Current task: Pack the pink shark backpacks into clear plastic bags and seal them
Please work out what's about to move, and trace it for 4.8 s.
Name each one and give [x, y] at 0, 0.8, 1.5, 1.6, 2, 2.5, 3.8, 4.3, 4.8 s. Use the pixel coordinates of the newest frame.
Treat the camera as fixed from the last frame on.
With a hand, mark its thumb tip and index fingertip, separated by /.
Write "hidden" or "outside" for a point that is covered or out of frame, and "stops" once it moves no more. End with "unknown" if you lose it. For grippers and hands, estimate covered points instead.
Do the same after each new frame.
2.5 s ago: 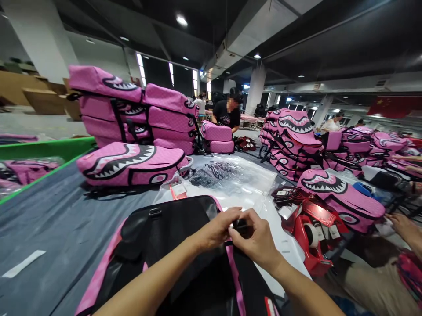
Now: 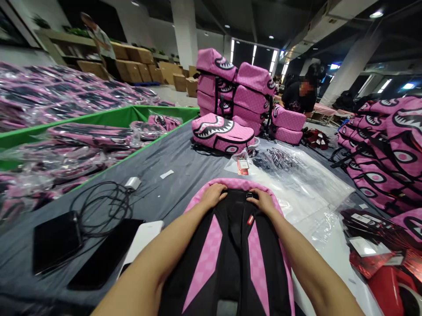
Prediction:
pink shark backpack: [228, 255] [231, 230] [223, 238] [224, 238] [223, 230] [221, 219] [228, 231] [228, 227] [230, 243]
clear plastic bag: hidden hidden hidden hidden hidden hidden [297, 179] [295, 178] [296, 200]
left hand: [227, 193]/[227, 192] [243, 207]/[242, 192] [238, 239]/[238, 241] [239, 263]/[235, 263] [230, 288]/[230, 292] [226, 242]/[232, 225] [241, 224]/[240, 204] [241, 223]/[241, 203] [251, 217]/[254, 208]
right hand: [247, 201]/[248, 194] [255, 187]/[253, 179] [221, 254]/[218, 246] [221, 252]/[218, 245] [231, 241]/[223, 239] unknown

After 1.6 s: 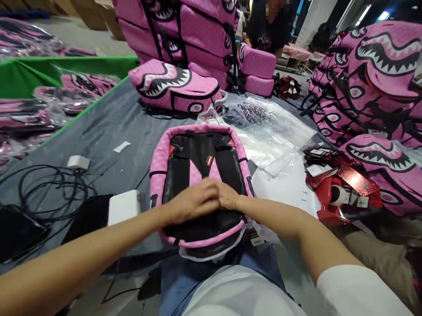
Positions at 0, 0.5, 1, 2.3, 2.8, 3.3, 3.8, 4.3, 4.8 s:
pink shark backpack: [201, 184] [201, 180] [197, 173] [207, 180] [206, 177] [206, 185] [207, 217] stops
clear plastic bag: hidden hidden hidden [268, 127] [268, 128] [262, 140] [259, 174] [246, 190] [244, 196]
left hand: [216, 197]/[215, 199] [216, 216]/[217, 219] [207, 189]/[211, 176] [220, 174]/[215, 158] [220, 174]/[216, 157] [225, 165]/[228, 157] [222, 160]/[237, 164] [228, 210]/[228, 206] [217, 217]/[212, 234]
right hand: [203, 196]/[200, 192] [210, 186]/[203, 186] unknown

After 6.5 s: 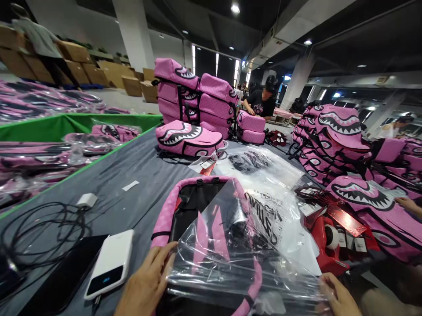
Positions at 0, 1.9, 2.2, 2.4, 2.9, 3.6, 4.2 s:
pink shark backpack: [208, 250] [208, 258] [206, 259] [204, 261] [202, 207] stops
clear plastic bag: [244, 255] [208, 266] [206, 264] [204, 262] [201, 217] [194, 229] [196, 229]
right hand: [318, 287]/[321, 295] [281, 291]/[276, 269] unknown

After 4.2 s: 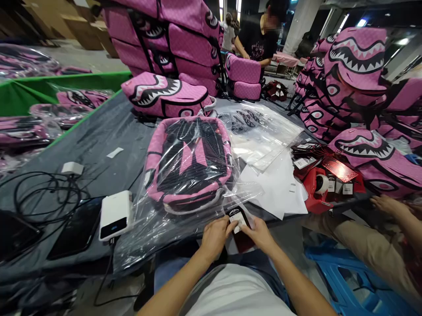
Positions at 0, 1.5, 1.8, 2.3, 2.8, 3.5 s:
clear plastic bag: [188, 184] [193, 183] [195, 187] [195, 187] [196, 185] [196, 188]
right hand: [241, 223]/[239, 224] [264, 204]/[261, 204] [267, 213]/[269, 218] [278, 222]/[287, 230] [262, 196]/[267, 207] [271, 217]/[266, 216]

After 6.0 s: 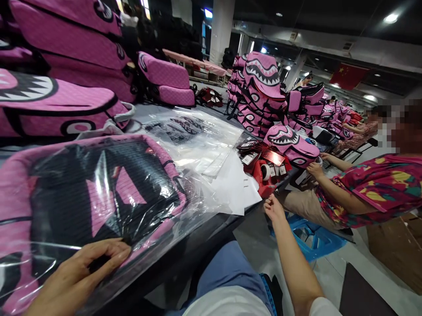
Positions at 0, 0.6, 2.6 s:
left hand: [126, 256]/[117, 260] [127, 246]/[122, 260] unknown
right hand: [268, 190]/[272, 200] [150, 236]/[154, 226] [259, 191]/[262, 201]

